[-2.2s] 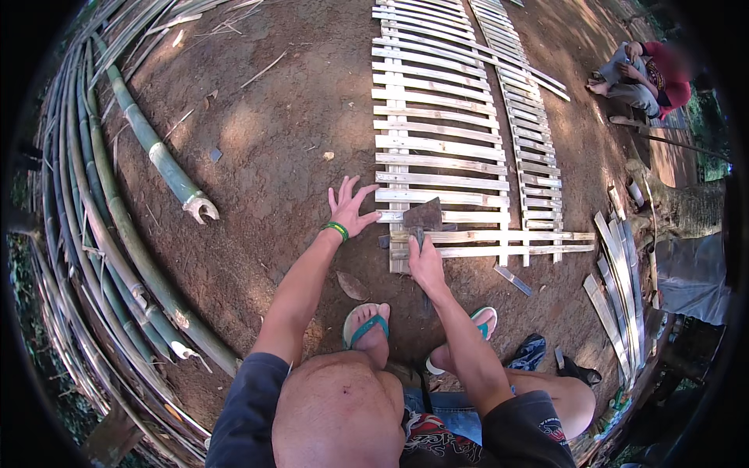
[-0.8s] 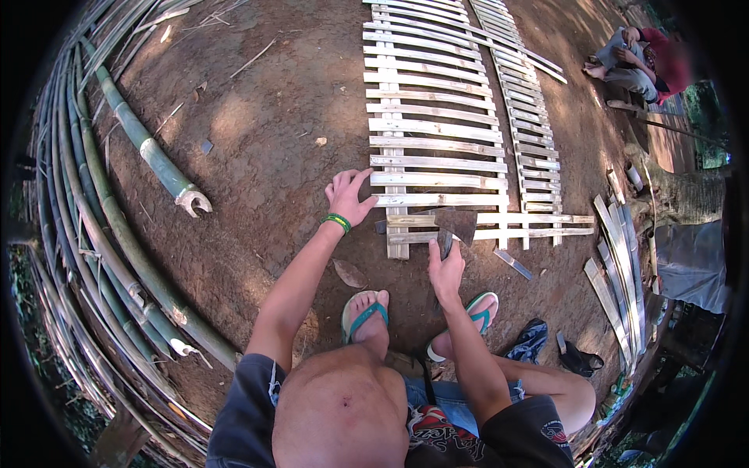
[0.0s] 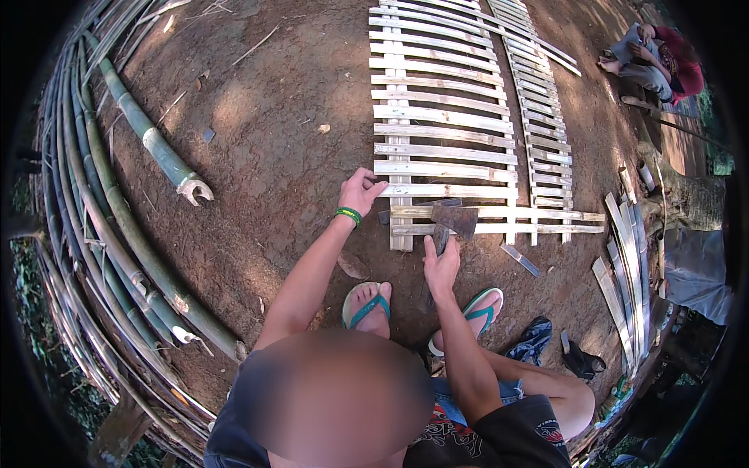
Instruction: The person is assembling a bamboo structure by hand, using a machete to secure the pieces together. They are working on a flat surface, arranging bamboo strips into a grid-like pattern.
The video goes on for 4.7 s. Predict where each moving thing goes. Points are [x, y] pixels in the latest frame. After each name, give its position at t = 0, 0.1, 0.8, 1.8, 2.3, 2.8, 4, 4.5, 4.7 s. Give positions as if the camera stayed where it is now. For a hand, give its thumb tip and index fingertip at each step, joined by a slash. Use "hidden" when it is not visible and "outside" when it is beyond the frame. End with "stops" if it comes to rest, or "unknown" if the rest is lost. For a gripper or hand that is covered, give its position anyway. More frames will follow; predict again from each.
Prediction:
hatchet with wooden handle: [445, 230] [442, 237] [445, 197] [434, 184] [427, 176] [419, 175] [387, 190] [411, 179] [415, 178]
left hand: [383, 183]/[374, 177] [383, 186]/[375, 184] [385, 187]/[375, 159] [384, 197]/[375, 161] [383, 198]/[373, 163] [385, 196]/[375, 161] [384, 200]/[373, 169] [387, 196]/[370, 163] unknown
right hand: [430, 238]/[441, 236] [428, 241]/[437, 240] [438, 196]/[434, 200] [424, 185]/[422, 188] [415, 184]/[422, 185] [417, 192]/[429, 183] [397, 203]/[403, 178] [414, 193]/[424, 179] [406, 189]/[418, 179]

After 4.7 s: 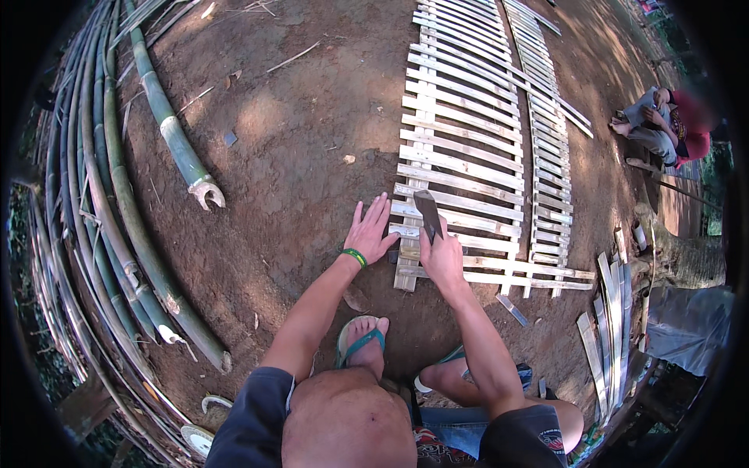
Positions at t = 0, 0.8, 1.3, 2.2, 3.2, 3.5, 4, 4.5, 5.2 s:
hatchet with wooden handle: [431, 222] [441, 217] [464, 216] [453, 204] [445, 205] [445, 193] [398, 205] [431, 199] [437, 199]
right hand: [421, 232]/[433, 223] [431, 229]/[441, 228] [458, 217]/[454, 216] [437, 208]/[437, 203] [427, 216]/[444, 203] [437, 210]/[449, 189] [412, 230]/[418, 197] [427, 223]/[438, 209] [429, 216]/[441, 206]

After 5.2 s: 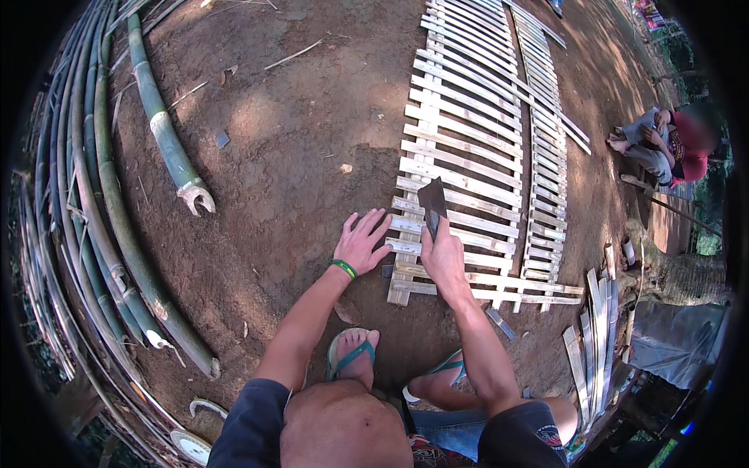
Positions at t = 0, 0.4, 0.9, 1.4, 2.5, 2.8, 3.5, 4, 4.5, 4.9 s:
hatchet with wooden handle: [433, 214] [423, 222] [459, 219] [413, 191] [443, 193] [456, 198] [455, 210] [407, 201] [419, 197] [436, 193]
right hand: [424, 232]/[437, 221] [420, 237]/[430, 226] [450, 225]/[448, 220] [414, 214]/[426, 185] [432, 217]/[449, 198] [444, 213]/[455, 204] [445, 225]/[457, 215] [410, 227]/[421, 209] [410, 219]/[424, 213] [424, 206]/[431, 209]

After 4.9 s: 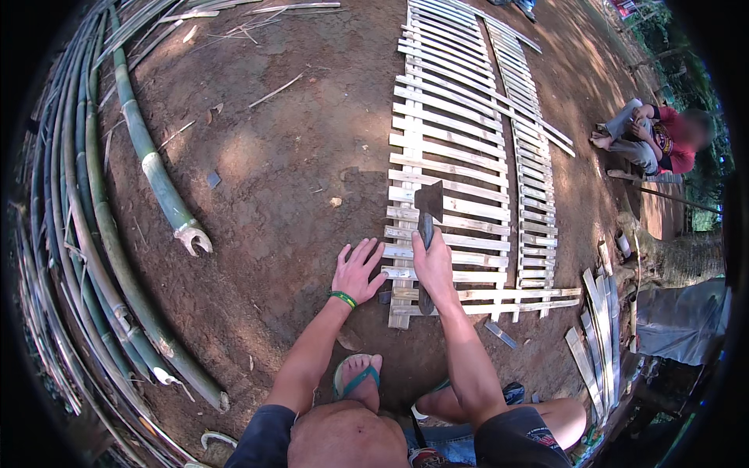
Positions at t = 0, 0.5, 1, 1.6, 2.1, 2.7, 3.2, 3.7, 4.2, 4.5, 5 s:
hatchet with wooden handle: [426, 219] [426, 227] [445, 225] [376, 208] [413, 204] [407, 208] [385, 203] [427, 199] [437, 204] [451, 224] [427, 222]
right hand: [415, 233]/[422, 235] [419, 242]/[426, 247] [439, 228]/[435, 235] [392, 238]/[398, 205] [405, 228]/[416, 221] [401, 228]/[413, 222] [390, 234]/[403, 225] [419, 221]/[425, 225] [417, 223]/[419, 228] [436, 231]/[435, 242] [422, 226]/[414, 241]

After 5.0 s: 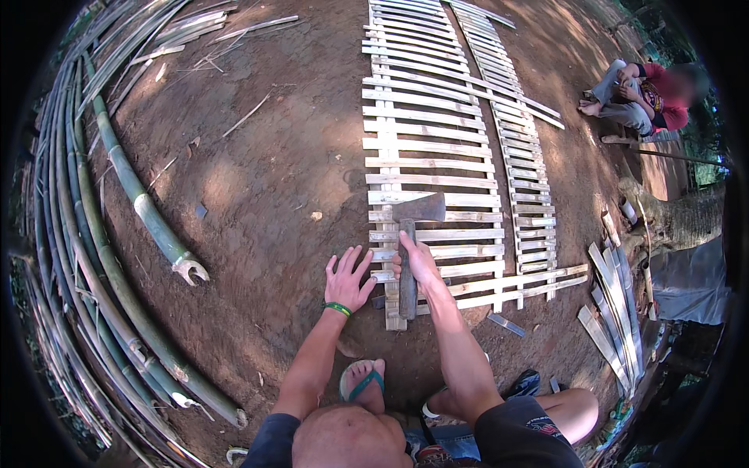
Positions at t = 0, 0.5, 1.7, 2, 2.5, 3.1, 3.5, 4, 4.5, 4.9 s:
hatchet with wooden handle: [408, 225] [409, 223] [464, 324] [454, 311] [465, 306] [466, 301] [459, 299] [456, 296] [430, 315] [455, 273]
right hand: [403, 229]/[399, 245] [404, 240]/[410, 255] [453, 322]/[446, 331] [432, 306]/[434, 308] [437, 301]/[446, 302] [440, 300]/[447, 300] [432, 297]/[438, 297] [431, 295]/[436, 295] [412, 323]/[416, 325] [444, 294]/[452, 291]

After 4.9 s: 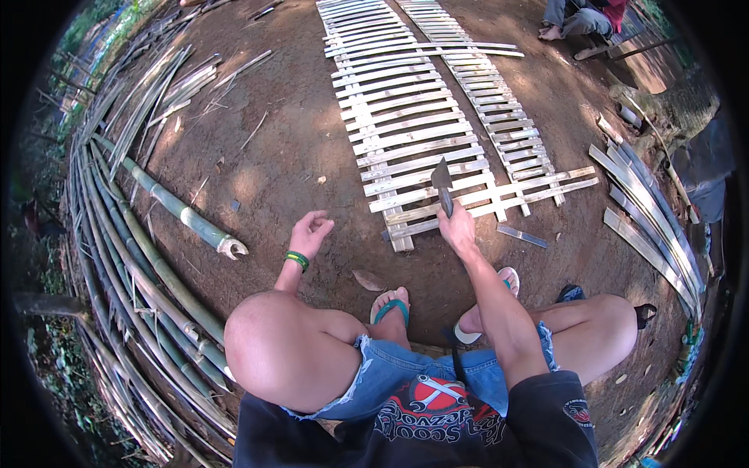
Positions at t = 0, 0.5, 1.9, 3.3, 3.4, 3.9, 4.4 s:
hatchet with wooden handle: [445, 193] [479, 168] [409, 267] [414, 257] [409, 263] [416, 261] [416, 263]
left hand: [333, 226]/[328, 218] [256, 138]/[257, 109] unknown
right hand: [440, 213]/[450, 212] [496, 177]/[500, 156] [423, 271]/[425, 258] [423, 272]/[426, 259] [421, 272]/[427, 261] [423, 269]/[428, 258] [426, 269]/[432, 258]

